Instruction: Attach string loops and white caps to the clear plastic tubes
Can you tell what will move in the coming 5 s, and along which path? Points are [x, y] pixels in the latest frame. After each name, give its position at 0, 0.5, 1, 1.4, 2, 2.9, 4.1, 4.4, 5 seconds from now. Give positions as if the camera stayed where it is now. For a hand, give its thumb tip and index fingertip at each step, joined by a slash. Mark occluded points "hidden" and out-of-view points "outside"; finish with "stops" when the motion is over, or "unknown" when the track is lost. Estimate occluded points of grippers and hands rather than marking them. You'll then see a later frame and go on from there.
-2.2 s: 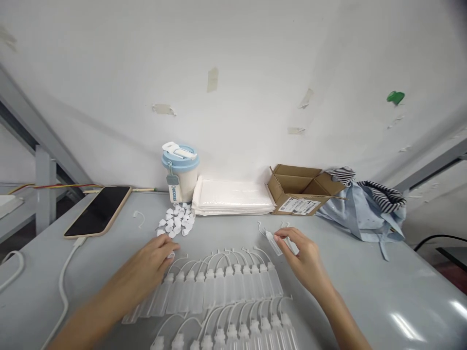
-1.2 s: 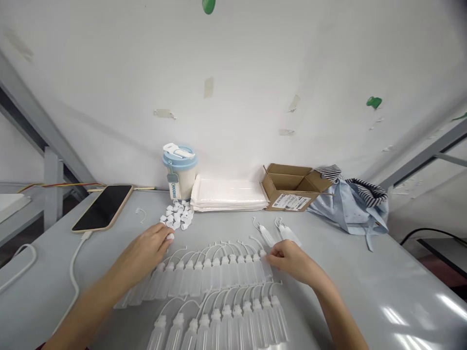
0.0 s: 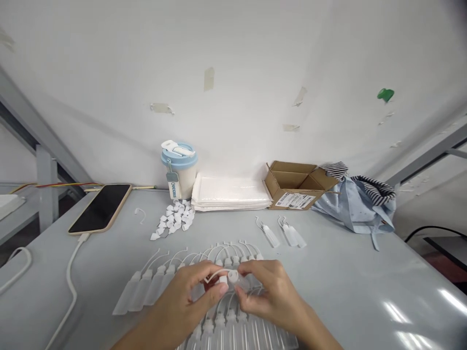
clear plastic tube with loop: [239, 280] [231, 282] [235, 274] [237, 276] [237, 274] [237, 283] [278, 239] stops
clear plastic tube with loop: [290, 339] hidden hidden hidden hidden hidden [286, 326] [287, 327] [297, 328]
small white cap: [223, 280] [218, 281] [219, 275] [220, 275] [220, 274] [221, 283] [271, 231] stops
left hand: [225, 282]/[227, 287] [223, 279]/[225, 292] [221, 276]/[225, 272] [220, 276]/[224, 280] [222, 272]/[221, 287] [223, 281]/[226, 286] [161, 241]/[162, 240] stops
right hand: [239, 286]/[236, 278] [234, 290]/[220, 274] [235, 279]/[230, 271] [235, 279]/[230, 273] [235, 280]/[230, 272] [237, 283]/[230, 279] [283, 305]/[303, 322] [287, 309]/[304, 328] [294, 313]/[306, 326]

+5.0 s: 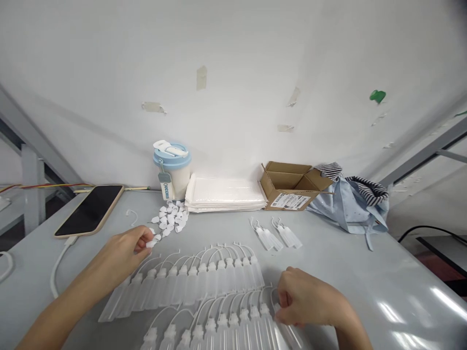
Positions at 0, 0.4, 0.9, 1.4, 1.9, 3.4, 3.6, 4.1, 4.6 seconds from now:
clear plastic tube with loop: [288, 332] [294, 332] [246, 283] [224, 273] [226, 272] [220, 300] [220, 300] [226, 290] [222, 296]
small white cap: [151, 243] [161, 244] [186, 257] [211, 280] [203, 280] [205, 282] [206, 283] [210, 282] [212, 291]
left hand: [149, 245]/[150, 243] [162, 245]/[167, 235] [191, 261]/[197, 257] [214, 282]/[215, 280] [212, 279]/[210, 278] [212, 278]/[211, 283] [214, 276]/[213, 291] [216, 275]/[206, 298] [214, 288]/[209, 300]
right hand: [287, 316]/[299, 329] [291, 321]/[294, 318] [247, 281]/[249, 277] [230, 279]/[223, 268] [233, 269]/[226, 263] [219, 280]/[209, 281] [220, 283]/[212, 276] [216, 294]/[213, 285] [222, 289]/[216, 288]

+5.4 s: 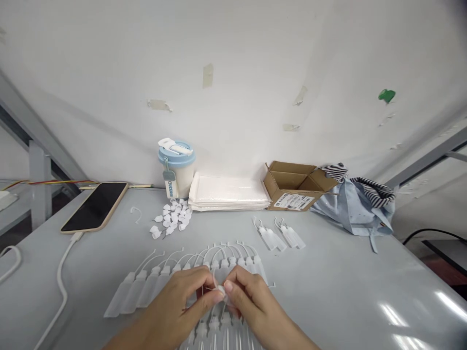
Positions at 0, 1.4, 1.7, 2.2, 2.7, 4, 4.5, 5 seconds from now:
clear plastic tube with loop: [228, 297] [229, 298] [229, 299] [231, 296] [229, 299] [235, 303] [229, 277] [229, 281]
small white cap: [220, 291] [221, 291] [222, 294] [223, 292] [223, 294] [225, 300] [216, 276] [217, 283]
left hand: [221, 288]/[209, 308] [222, 291]/[213, 306] [221, 296]/[224, 301] [218, 297]/[225, 298] [221, 296]/[222, 301] [217, 306]/[222, 301] [215, 273]/[206, 299] [214, 288]/[218, 292]
right hand: [224, 281]/[228, 302] [228, 276]/[231, 286] [227, 276]/[230, 286] [229, 274]/[232, 284] [228, 276]/[231, 286] [230, 272]/[230, 282] [233, 278]/[227, 274] [236, 267]/[227, 284]

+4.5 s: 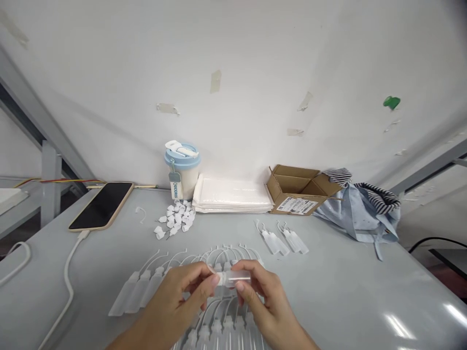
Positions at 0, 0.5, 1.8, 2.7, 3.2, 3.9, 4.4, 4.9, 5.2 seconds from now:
clear plastic tube with loop: [234, 279] [233, 283] [280, 240] [285, 239] stops
clear plastic tube with loop: [264, 269] [264, 269] [264, 269] [265, 277] [268, 252] [239, 282] [237, 286] [240, 280] [235, 283]
small white cap: [220, 278] [220, 286] hidden [279, 230] stops
small white cap: hidden hidden hidden [167, 234] [211, 269] [219, 280] [221, 282] stops
left hand: [219, 275]/[210, 301] [218, 290]/[222, 295] [171, 233]/[172, 229] [178, 231]/[175, 233] [212, 272]/[208, 273] [223, 281]/[223, 285] [222, 284]/[223, 287] [222, 288]/[224, 283] [220, 283]/[223, 287]
right hand: [237, 281]/[230, 277] [240, 269]/[230, 286] [273, 237]/[273, 236] [265, 270]/[274, 285] [260, 259]/[262, 261] [238, 294]/[229, 281] [237, 292]/[226, 287] [236, 291]/[228, 278] [235, 291]/[227, 281]

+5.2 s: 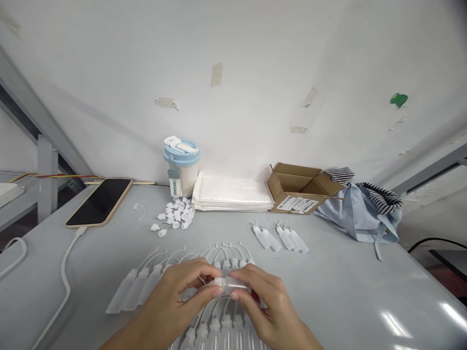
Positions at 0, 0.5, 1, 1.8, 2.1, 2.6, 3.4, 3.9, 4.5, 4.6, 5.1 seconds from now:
clear plastic tube with loop: [234, 285] [234, 286] [236, 298] [236, 290] [238, 288] [235, 291] [238, 290] [237, 287] [285, 234] [291, 238] [309, 238]
small white cap: [218, 283] [218, 284] [223, 303] [220, 295] [221, 291] [217, 297] [223, 293] [220, 286] [276, 225] [278, 230] [301, 230]
left hand: [219, 283]/[222, 287] [221, 285]/[219, 297] [222, 304]/[227, 305] [221, 297]/[218, 314] [226, 294]/[222, 309] [221, 301]/[209, 320] [222, 295]/[215, 313] [220, 290]/[218, 300] [169, 233]/[174, 230] [164, 231]/[169, 229] [162, 235]/[165, 243]
right hand: [234, 291]/[226, 280] [237, 288]/[225, 282] [239, 270]/[235, 278] [229, 293]/[230, 293] [235, 295]/[230, 291] [230, 297]/[227, 293] [233, 280]/[230, 291] [237, 287]/[230, 292] [283, 232]/[280, 227] [284, 232]/[280, 228] [260, 269]/[262, 282]

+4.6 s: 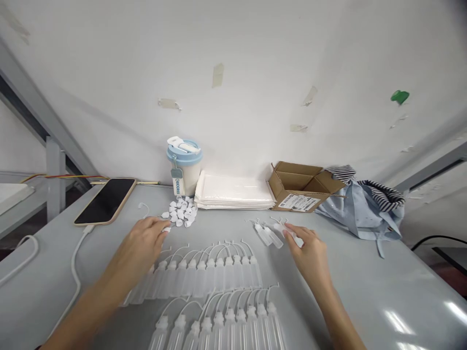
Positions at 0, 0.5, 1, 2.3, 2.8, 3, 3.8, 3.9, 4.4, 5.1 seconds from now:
clear plastic tube with loop: [293, 235] [310, 235] stops
clear plastic tube with loop: [255, 271] [255, 271] [256, 272] [251, 262] [248, 267] [243, 271] [235, 278] stops
small white cap: [280, 227] [303, 227] stops
small white cap: [167, 229] [165, 234] [188, 237] [217, 299] [217, 302] [217, 286] [224, 273] [222, 273] [224, 277] [222, 282]
left hand: [169, 229]/[173, 227] [166, 233]/[170, 240] [190, 239]/[189, 234] [213, 299]/[216, 308] [212, 303]/[210, 312] [215, 290]/[214, 289] [223, 270]/[223, 272] [221, 270]/[220, 271] [223, 270]/[220, 284] [227, 278]/[224, 295]
right hand: [286, 230]/[282, 226] [263, 266]/[264, 278] [259, 268]/[266, 281] [254, 264]/[257, 267] [250, 271]/[253, 272] [246, 277]/[247, 273] [234, 288]/[232, 282] [234, 287]/[230, 279] [240, 276]/[231, 276] [242, 280]/[233, 275]

